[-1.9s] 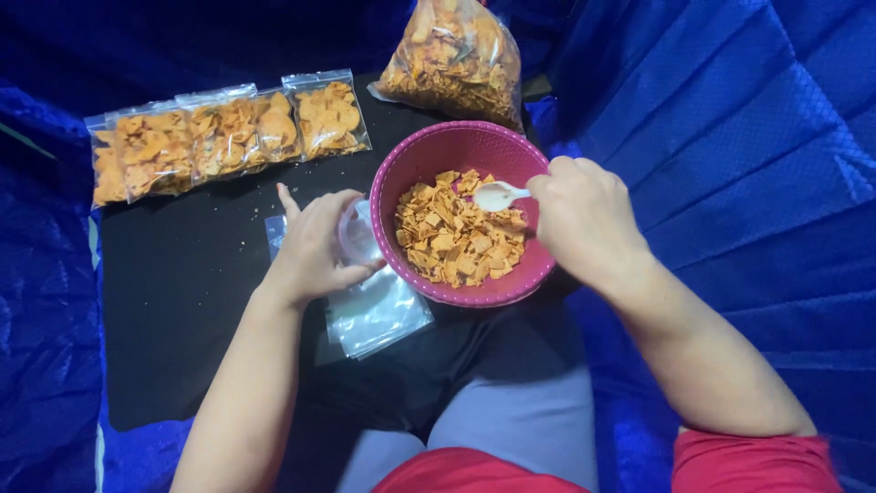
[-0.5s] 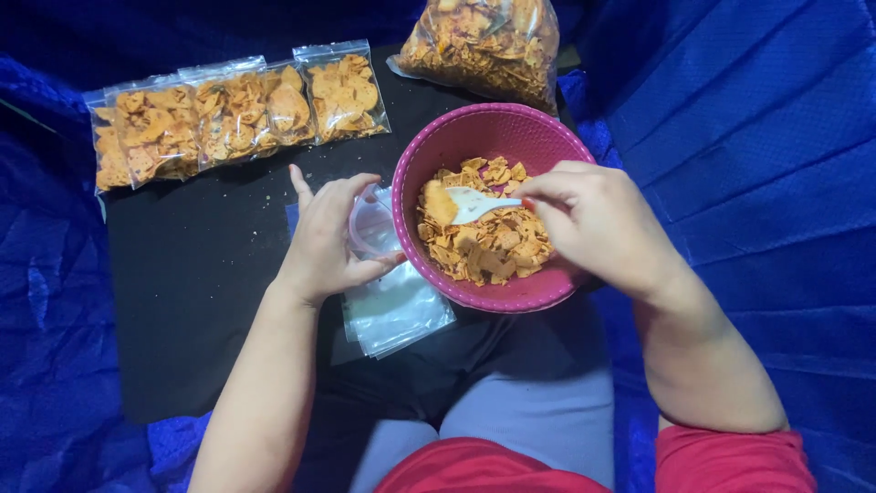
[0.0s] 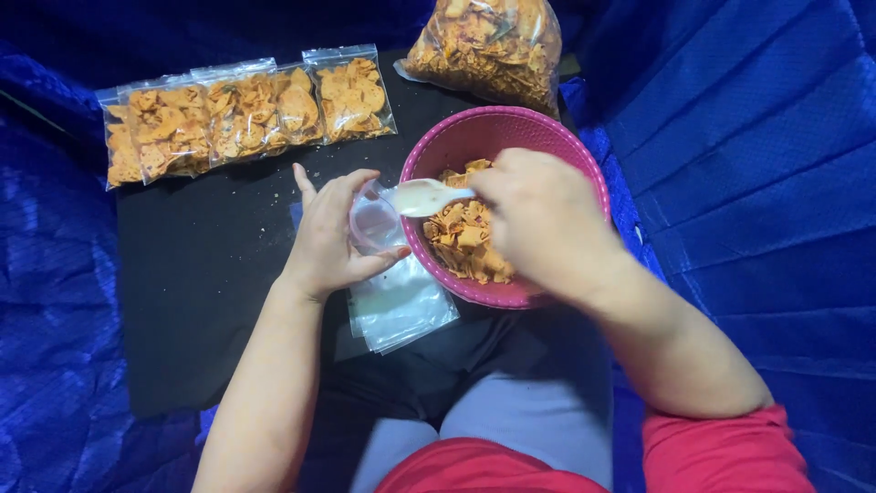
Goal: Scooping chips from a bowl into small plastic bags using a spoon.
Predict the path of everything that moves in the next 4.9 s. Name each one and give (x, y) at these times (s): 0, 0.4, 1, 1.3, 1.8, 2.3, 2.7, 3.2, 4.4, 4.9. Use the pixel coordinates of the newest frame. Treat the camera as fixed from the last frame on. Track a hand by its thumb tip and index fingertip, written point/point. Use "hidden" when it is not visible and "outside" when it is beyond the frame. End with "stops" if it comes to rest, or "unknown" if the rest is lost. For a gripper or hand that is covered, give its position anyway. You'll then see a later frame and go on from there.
white plastic spoon: (433, 196) (504, 222) (506, 205) (517, 212) (496, 228) (503, 228) (399, 211) hidden (563, 238) (498, 235)
small clear zip bag: (376, 222) (378, 223) (380, 224) (379, 222) (379, 222) (378, 223) (375, 230) (355, 222) (374, 227) (377, 228)
left hand: (410, 250)/(378, 170) (413, 252)/(383, 172) (412, 253)/(384, 173) (412, 253)/(385, 172) (412, 253)/(383, 173) (413, 256)/(382, 174) (408, 253)/(379, 173) (403, 250)/(373, 169) (410, 269)/(381, 177) (413, 262)/(385, 188)
right hand: (497, 212)/(483, 201) (547, 224)/(548, 221) (552, 212)/(538, 208) (563, 222)/(551, 216) (539, 226)/(526, 230) (561, 228)/(541, 226) (453, 207)/(438, 204) (395, 211)/(391, 210) (603, 220)/(603, 228) (522, 234)/(515, 232)

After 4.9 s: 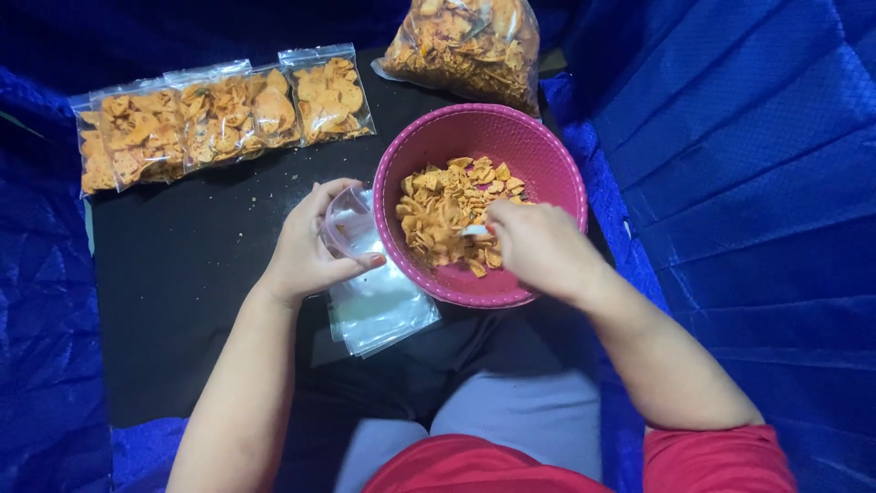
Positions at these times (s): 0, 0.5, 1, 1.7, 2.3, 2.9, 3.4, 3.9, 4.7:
white plastic spoon: (475, 231) (473, 195) (471, 192) (471, 210) (485, 214) (466, 177) (473, 178) (471, 179) (452, 192)
right hand: (498, 229)/(493, 228) (518, 203)/(510, 202) (524, 200)/(502, 201) (538, 225)/(496, 210) (552, 237)/(519, 216) (524, 187)/(494, 184) (530, 185)/(503, 184) (530, 188)/(503, 185) (506, 204)/(481, 201)

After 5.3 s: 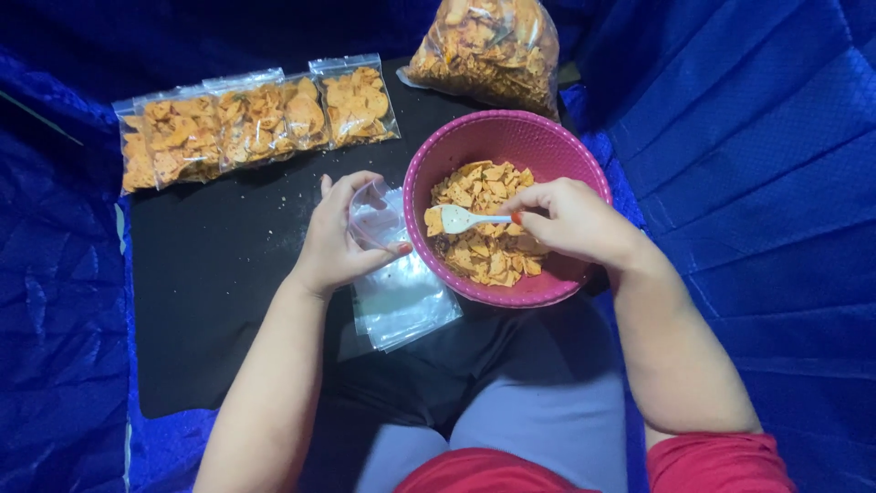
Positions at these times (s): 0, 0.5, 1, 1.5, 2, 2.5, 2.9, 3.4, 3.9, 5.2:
white plastic spoon: (468, 219) (412, 178) (524, 152) (492, 171) (518, 176) (573, 225) (563, 243) (514, 232) (498, 222) (455, 240)
small clear zip bag: (376, 218) (376, 216) (376, 218) (376, 218) (376, 217) (376, 217) (367, 220) (391, 251) (395, 253) (398, 254)
left hand: (414, 245)/(381, 177) (413, 244)/(377, 175) (415, 246)/(381, 179) (415, 246)/(382, 178) (414, 245)/(381, 178) (415, 246)/(378, 180) (411, 247)/(373, 181) (439, 274)/(382, 201) (442, 271)/(385, 206) (439, 284)/(389, 214)
right hand: (527, 223)/(505, 218) (486, 194)/(449, 183) (565, 154)/(552, 153) (539, 170)/(521, 167) (576, 175)/(552, 172) (640, 253)/(608, 241) (626, 258)/(599, 252) (558, 251)/(545, 247) (541, 233)/(528, 235) (519, 254)/(495, 242)

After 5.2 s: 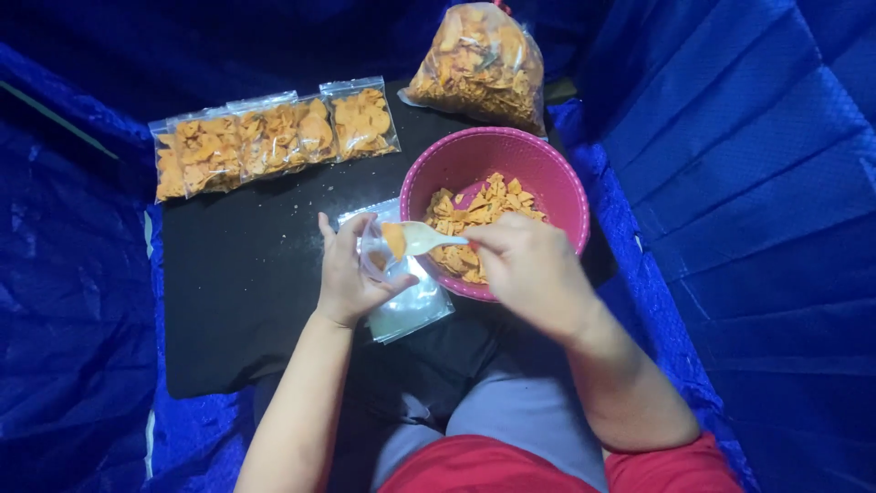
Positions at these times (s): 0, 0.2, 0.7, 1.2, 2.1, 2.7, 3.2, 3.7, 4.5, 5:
white plastic spoon: (426, 240) (412, 233) (485, 260) (533, 204) (517, 237) (512, 206) (529, 237) (476, 257) (544, 223) (534, 227)
small clear zip bag: (381, 253) (379, 256) (375, 258) (380, 263) (389, 268) stops
left hand: (418, 281)/(372, 217) (417, 281)/(370, 216) (414, 284)/(369, 221) (417, 291)/(377, 227) (421, 301)/(385, 229) stops
right hand: (483, 252)/(462, 242) (464, 254)/(445, 242) (516, 264)/(512, 273) (571, 210)/(562, 214) (547, 241)/(555, 241) (569, 222)/(544, 216) (575, 239)/(557, 237) (502, 257)/(500, 259) (597, 233)/(576, 228) (568, 230)/(559, 227)

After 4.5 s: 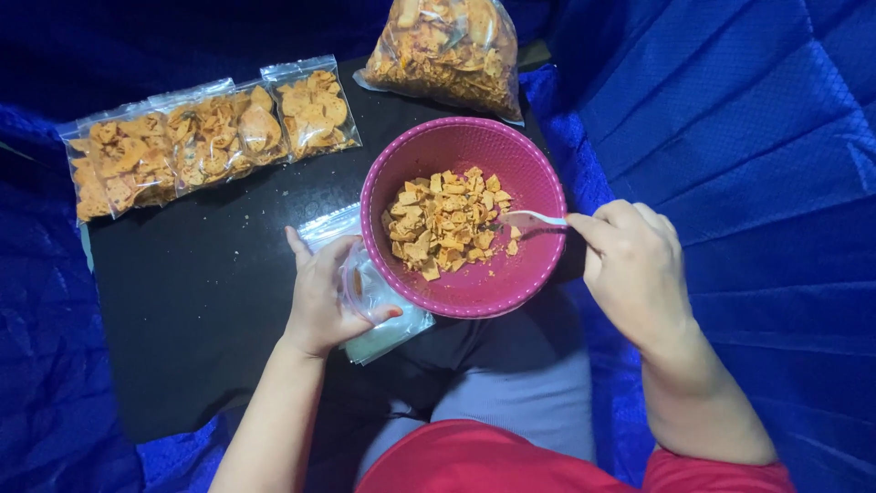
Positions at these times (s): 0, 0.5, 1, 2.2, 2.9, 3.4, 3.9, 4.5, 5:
white plastic spoon: (532, 219) (521, 224) (496, 243) (435, 256) (482, 250) (484, 240) (458, 222) (478, 229) (436, 224)
small clear zip bag: (364, 283) (364, 284) (362, 283) (355, 294) (284, 300) (283, 234) (308, 234) stops
left hand: (406, 314)/(360, 239) (405, 315)/(359, 240) (404, 316)/(358, 241) (408, 323)/(346, 251) (213, 298)/(276, 225) (232, 233)/(290, 152) (280, 260)/(337, 179) (266, 259)/(334, 176) (266, 263)/(338, 178)
right hand: (590, 229)/(567, 224) (558, 227)/(548, 223) (535, 232)/(526, 239) (501, 247)/(481, 245) (540, 250)/(516, 243) (539, 247)/(522, 240) (518, 232)/(492, 223) (522, 249)/(504, 234) (488, 239)/(465, 228)

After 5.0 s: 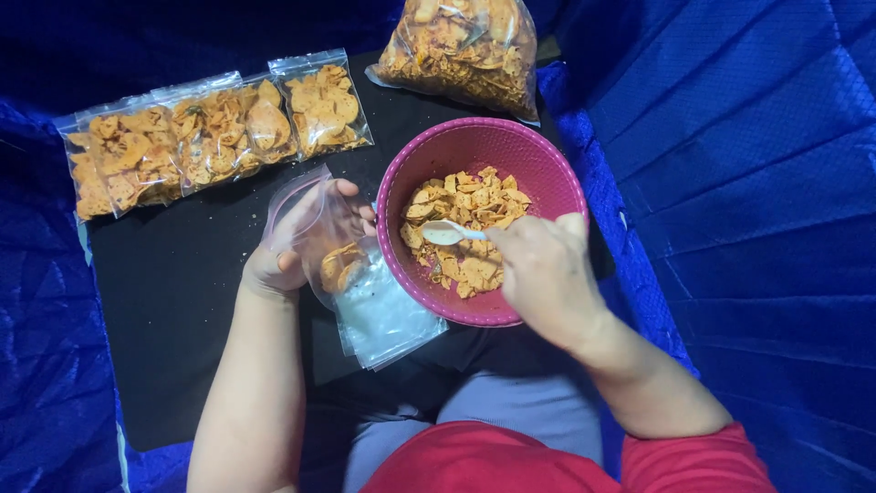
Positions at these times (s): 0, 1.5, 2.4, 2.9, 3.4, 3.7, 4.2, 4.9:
white plastic spoon: (454, 233) (469, 262) (403, 211) (455, 193) (457, 260) (509, 258) (505, 234) (489, 263)
small clear zip bag: (323, 238) (338, 235) (351, 241) stops
left hand: (283, 275)/(355, 184) (346, 316)/(361, 185) (387, 302)/(371, 196) (373, 307)/(368, 197) (370, 311)/(375, 204) stops
right hand: (509, 249)/(484, 237) (524, 249)/(504, 257) (485, 221)/(453, 214) (524, 200)/(498, 198) (513, 280)/(488, 257) (561, 277)/(537, 260) (569, 242)/(542, 238) (548, 266)/(526, 264)

